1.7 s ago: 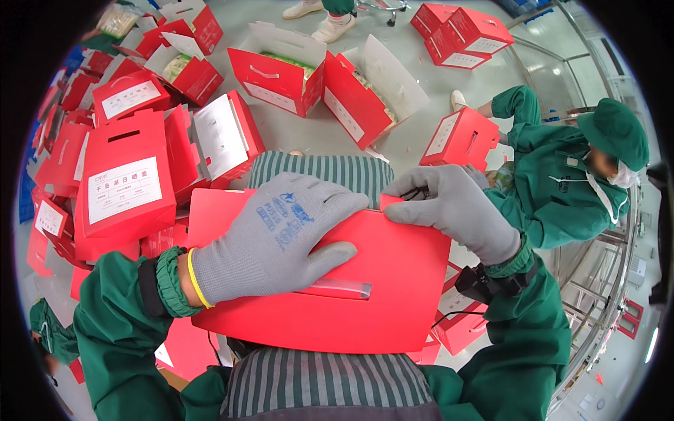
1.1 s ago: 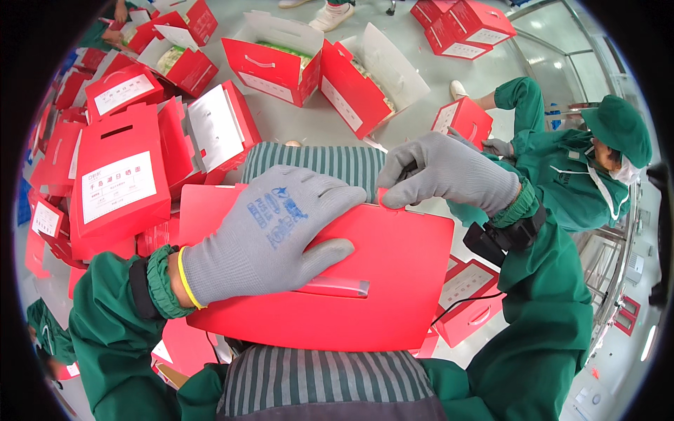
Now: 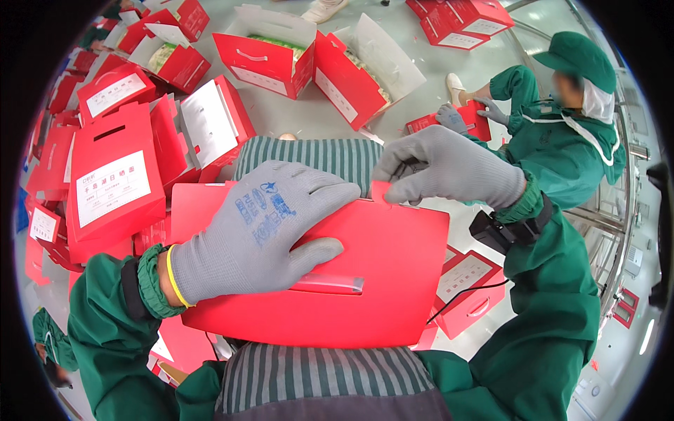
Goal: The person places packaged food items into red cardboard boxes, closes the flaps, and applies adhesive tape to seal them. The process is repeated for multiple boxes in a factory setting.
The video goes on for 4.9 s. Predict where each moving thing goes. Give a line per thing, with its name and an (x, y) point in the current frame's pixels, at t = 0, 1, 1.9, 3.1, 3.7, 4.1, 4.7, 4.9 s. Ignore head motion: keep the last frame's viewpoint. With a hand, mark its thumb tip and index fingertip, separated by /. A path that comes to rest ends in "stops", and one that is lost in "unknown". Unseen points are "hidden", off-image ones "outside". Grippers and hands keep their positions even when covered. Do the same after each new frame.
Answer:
red cardboard gift box with handle: (316, 269) (317, 268) (317, 269) (316, 267) (311, 274) (295, 213) (481, 363) (486, 384)
right hand: (390, 200)/(385, 188) (391, 206)/(379, 181) (388, 196)/(379, 186) (402, 204)/(383, 186) (325, 305)/(317, 264) (262, 254)/(265, 241) (472, 375)/(478, 364) (482, 407)/(483, 399)

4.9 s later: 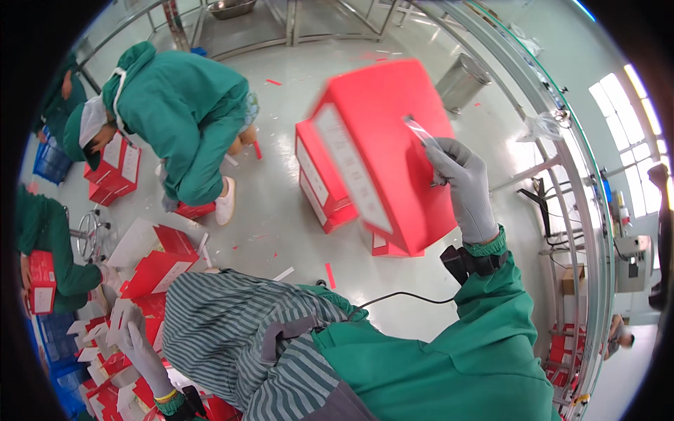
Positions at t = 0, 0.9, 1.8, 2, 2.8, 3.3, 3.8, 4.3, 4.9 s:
red cardboard gift box with handle: (388, 153) (435, 245) hidden hidden hidden hidden hidden hidden hidden
red cardboard gift box with handle: (156, 265) (156, 265) (156, 265) (156, 265) (109, 263) (156, 389) (146, 373) (165, 366) (172, 359)
clear and green noodle packet: (148, 258) (148, 258) (148, 258) (148, 258) (108, 264) (150, 398) (152, 384) (153, 366) (164, 365)
left hand: (130, 327)/(132, 311) (152, 325)/(152, 311) (162, 350)/(165, 346) (145, 312)/(131, 309) (111, 302)/(108, 304) outside outside (181, 395)/(165, 378) (158, 388)/(147, 376)
right hand: (431, 153)/(423, 150) (455, 239)/(452, 241) (175, 235)/(175, 226) (151, 220)/(140, 206) (105, 200)/(110, 190) (96, 289)/(92, 283) (102, 270)/(90, 260) (126, 292)/(106, 293) (160, 331)/(130, 326)

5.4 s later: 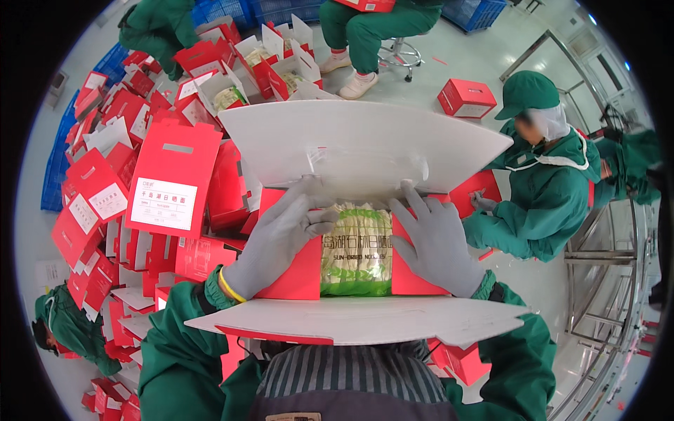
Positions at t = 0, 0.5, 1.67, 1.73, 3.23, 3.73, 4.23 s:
red cardboard gift box with handle: (353, 242) (357, 247) (354, 254) (353, 254) (354, 261) (351, 269) (328, 263)
left hand: (306, 198)/(331, 187) (240, 178)/(309, 187) (288, 266)/(311, 261) (287, 269)/(307, 262) (293, 218)/(291, 195) (304, 239)/(299, 203) (298, 265)/(292, 219)
right hand: (398, 239)/(398, 199) (426, 226)/(469, 183) (458, 307)/(440, 280) (457, 311)/(444, 283) (372, 286)/(372, 265) (403, 236)/(392, 197) (336, 259)/(330, 222)

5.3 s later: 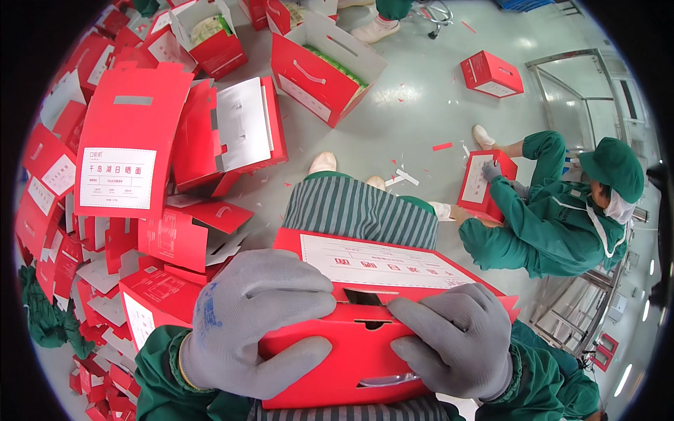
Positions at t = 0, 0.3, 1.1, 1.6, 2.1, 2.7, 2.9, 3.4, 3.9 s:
red cardboard gift box with handle: (369, 321) (375, 316) (408, 348) (424, 353) (420, 344) (409, 326) (403, 323) (408, 329) (408, 346)
left hand: (313, 343)/(323, 305) (301, 323)/(323, 293) (382, 336)/(442, 291) (401, 351)/(457, 313) (400, 360)/(460, 313) (406, 374)/(429, 362) (396, 372)/(423, 366) (406, 366)/(447, 316) (417, 363)/(454, 301)
right hand: (393, 345)/(394, 305) (404, 327)/(400, 293) (496, 301)/(506, 251) (460, 325)/(484, 287) (452, 336)/(470, 293) (456, 349)/(470, 328) (462, 342)/(470, 326) (476, 333)/(486, 314) (470, 319)/(478, 304)

